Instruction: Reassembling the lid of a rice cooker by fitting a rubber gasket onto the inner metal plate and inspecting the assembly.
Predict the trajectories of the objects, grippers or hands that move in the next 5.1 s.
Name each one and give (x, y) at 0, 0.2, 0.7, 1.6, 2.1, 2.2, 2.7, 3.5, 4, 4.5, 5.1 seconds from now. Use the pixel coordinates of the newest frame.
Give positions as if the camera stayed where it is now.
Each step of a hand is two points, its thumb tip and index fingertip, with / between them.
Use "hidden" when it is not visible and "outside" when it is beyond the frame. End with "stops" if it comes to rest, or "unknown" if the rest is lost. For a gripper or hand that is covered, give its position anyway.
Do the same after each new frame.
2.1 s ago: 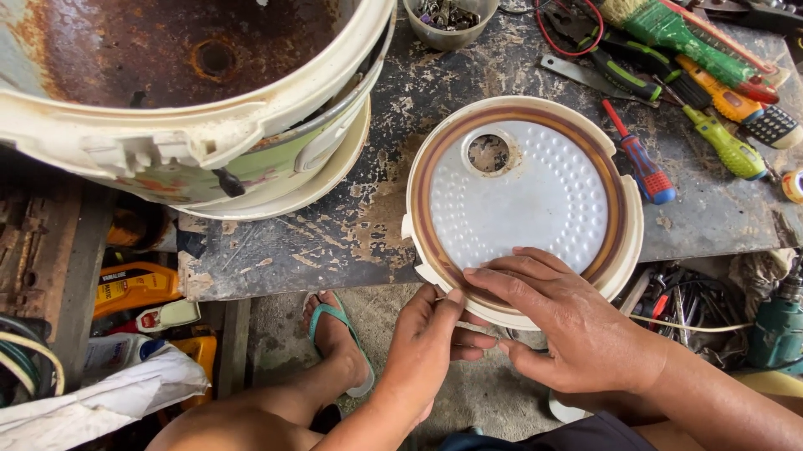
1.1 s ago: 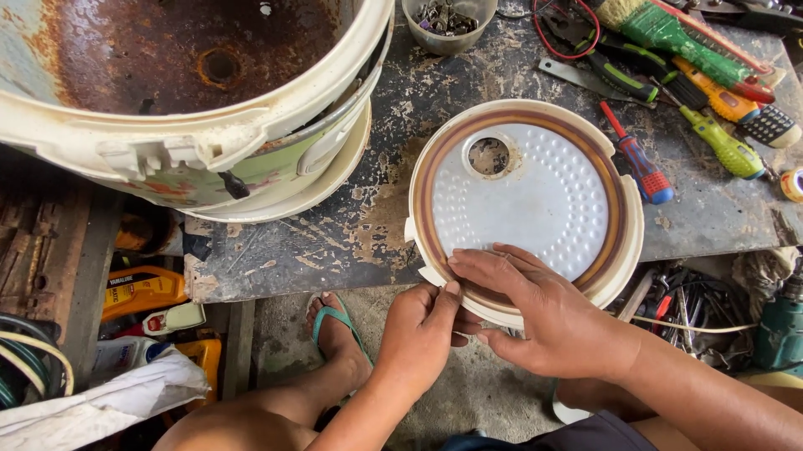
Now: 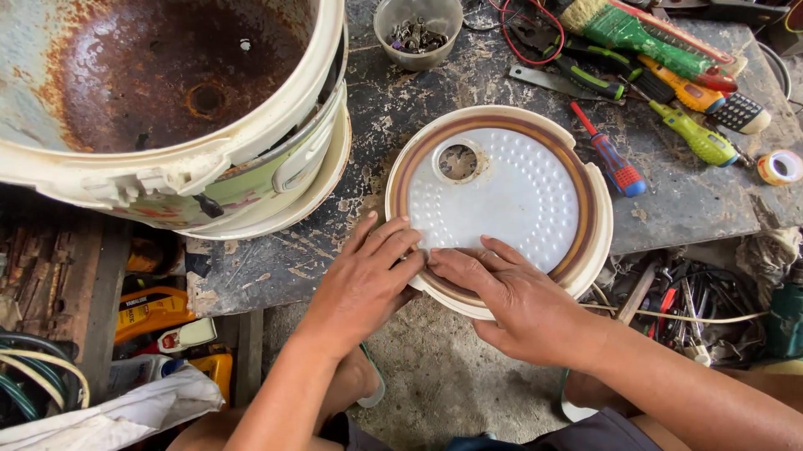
round rice cooker inner lid with metal plate and brown gasket: (498, 213) (498, 211) (476, 184) (462, 185) (471, 181) (477, 178) (514, 139) (506, 181) (509, 176) (575, 70) (493, 195)
left hand: (393, 281)/(421, 260) (414, 290)/(419, 254) (430, 289)/(418, 247) (425, 288)/(436, 249) (431, 250)/(442, 258) (440, 237)/(451, 249) (464, 184)/(512, 138) (502, 282)/(514, 245) (502, 267)/(521, 228) (509, 136)/(490, 122) (469, 253)/(446, 211)
right hand: (479, 321)/(440, 256) (484, 318)/(439, 260) (513, 278)/(458, 254) (495, 282)/(478, 259) (524, 275)/(506, 249) (530, 259)/(520, 242) (587, 177)/(588, 147) (560, 250)/(561, 246) (573, 242)/(566, 228) (542, 213)/(580, 118) (516, 296)/(480, 229)

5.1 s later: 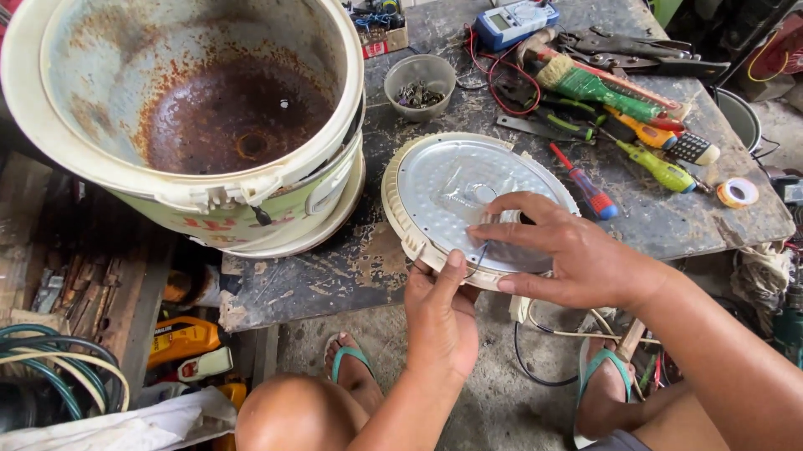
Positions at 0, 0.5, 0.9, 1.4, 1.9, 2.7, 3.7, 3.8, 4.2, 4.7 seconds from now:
round rice cooker inner lid with metal plate and brown gasket: (481, 209) (488, 211) (493, 212) (498, 208) (497, 211) (490, 214) (501, 210) (502, 204) (489, 216) (489, 217)
left hand: (463, 254)/(445, 226) (456, 252)/(453, 242) (471, 248)/(470, 224) (465, 245)/(474, 209) (462, 247)/(461, 214) (492, 258)/(475, 227) (433, 202)/(447, 198) (435, 196)/(445, 196) (442, 236)/(441, 222) (430, 240)/(434, 227)
right hand: (503, 289)/(472, 236) (524, 268)/(489, 231) (543, 258)/(509, 223) (549, 254)/(515, 225) (545, 261)/(512, 233) (512, 294)/(500, 238) (560, 270)/(554, 229) (560, 251)/(556, 214) (569, 266)/(531, 240) (559, 275)/(522, 251)

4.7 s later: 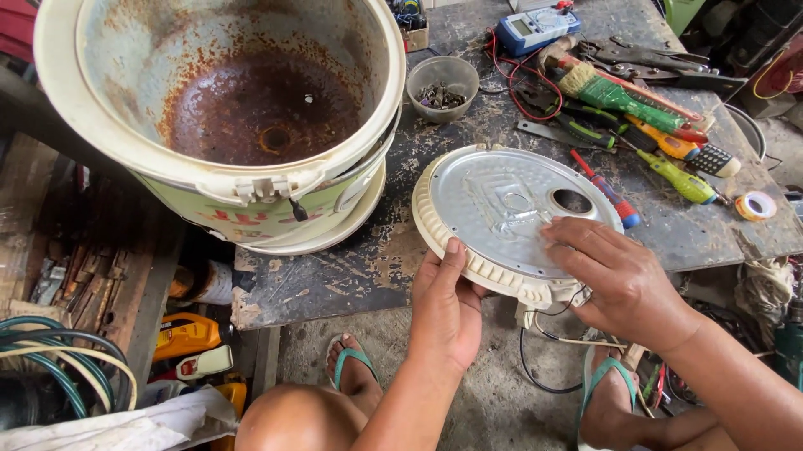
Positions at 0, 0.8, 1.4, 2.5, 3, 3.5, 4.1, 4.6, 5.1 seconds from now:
round rice cooker inner lid with metal plate and brown gasket: (517, 222) (534, 229) (531, 226) (527, 235) (531, 221) (536, 217) (535, 210) (526, 215) (520, 189)
left hand: (458, 242)/(459, 229) (464, 247)/(466, 234) (464, 241)/(474, 236) (437, 257)/(477, 244) (493, 248)/(497, 225) (493, 232)/(491, 223) (501, 232)/(493, 222) (479, 239)/(478, 239) (481, 238)/(513, 209)
right hand: (586, 282)/(550, 256) (567, 270)/(542, 254) (530, 292)/(528, 276) (512, 330)/(495, 284) (522, 292)/(508, 245) (586, 270)/(548, 234) (563, 266)/(551, 231) (540, 281)/(532, 253) (564, 240)/(557, 196)

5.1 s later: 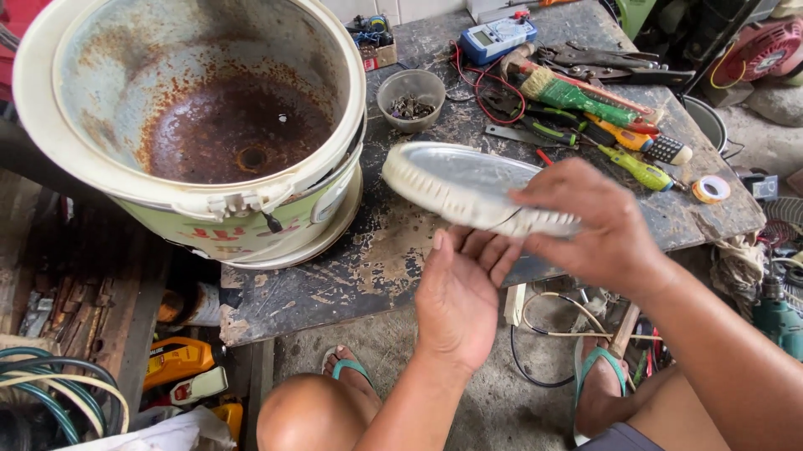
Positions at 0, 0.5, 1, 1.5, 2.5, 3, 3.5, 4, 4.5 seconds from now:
round rice cooker inner lid with metal plate and brown gasket: (481, 189) (534, 117) (522, 137) (494, 157) (492, 164) (493, 166) (493, 168) (487, 171) (484, 173)
left hand: (443, 237)/(476, 208) (580, 209)/(588, 168) (584, 231)/(567, 179) (611, 237)/(582, 168) (603, 194)/(579, 196) (595, 195)/(576, 202) (586, 178)/(570, 188) (575, 184)/(567, 145) (578, 211)/(566, 212)
right hand: (525, 233)/(514, 193) (621, 106)/(638, 89) (629, 101)/(644, 119) (597, 122)/(606, 113) (599, 148)/(611, 130) (590, 155)/(602, 143) (577, 167)/(593, 158) (575, 170)/(586, 162) (581, 171)/(594, 149)

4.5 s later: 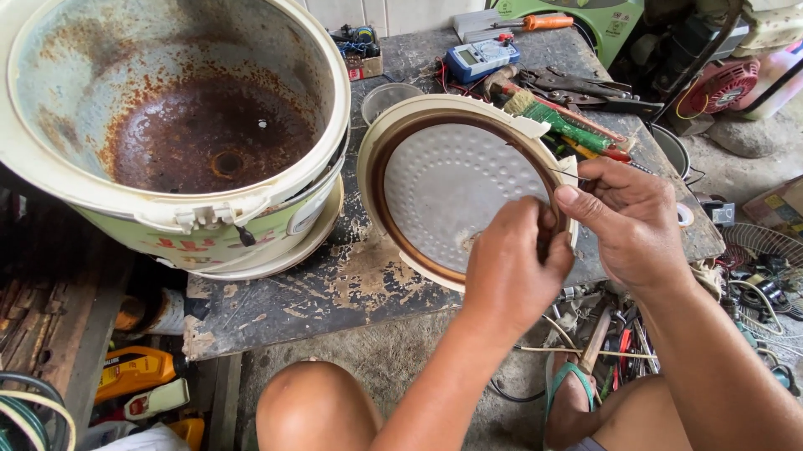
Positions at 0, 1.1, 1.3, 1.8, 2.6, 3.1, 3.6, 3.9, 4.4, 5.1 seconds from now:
left hand: (558, 236)/(546, 237) (560, 248)/(560, 233) (564, 239)/(550, 230) (536, 244)/(545, 244) (539, 224)/(538, 226) (541, 219)/(546, 217) (538, 217)/(545, 213) (536, 221)/(543, 221) (557, 262)/(534, 254) (542, 296)/(536, 250)
right hand: (561, 196)/(574, 175) (563, 187)/(577, 186) (563, 185)/(571, 184) (563, 187)/(569, 181) (556, 186)/(548, 174) (569, 184)/(556, 189) (560, 190)/(545, 178) (557, 190)/(559, 162) stops

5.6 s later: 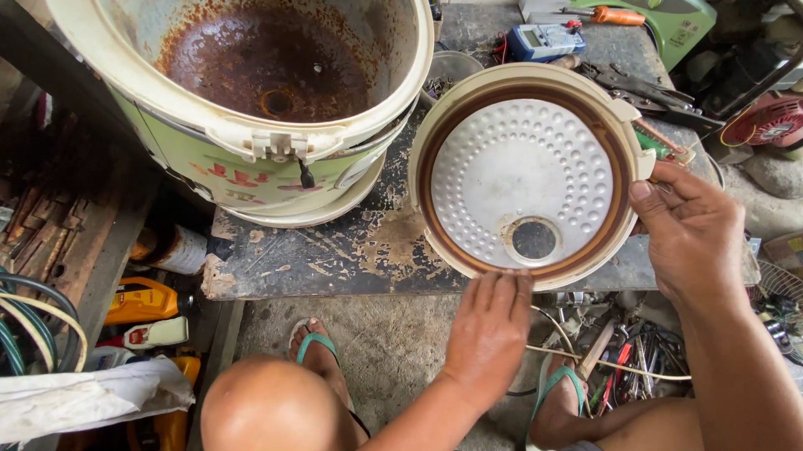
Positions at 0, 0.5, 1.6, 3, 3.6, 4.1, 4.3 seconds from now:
round rice cooker inner lid with metal plate and brown gasket: (524, 177) (522, 175) (525, 180) (515, 176) (507, 181) stops
left hand: (522, 308)/(524, 272) (502, 325)/(491, 266) (502, 329)/(493, 267) (601, 194)/(573, 126) (583, 159)/(578, 167) (566, 173)/(562, 179) (574, 176)/(573, 167)
right hand: (632, 185)/(634, 162) (627, 184)/(640, 157) (638, 195)/(633, 173) (621, 208)/(616, 192) (617, 217)/(615, 199) (618, 211)/(616, 193) (616, 223)/(618, 179)

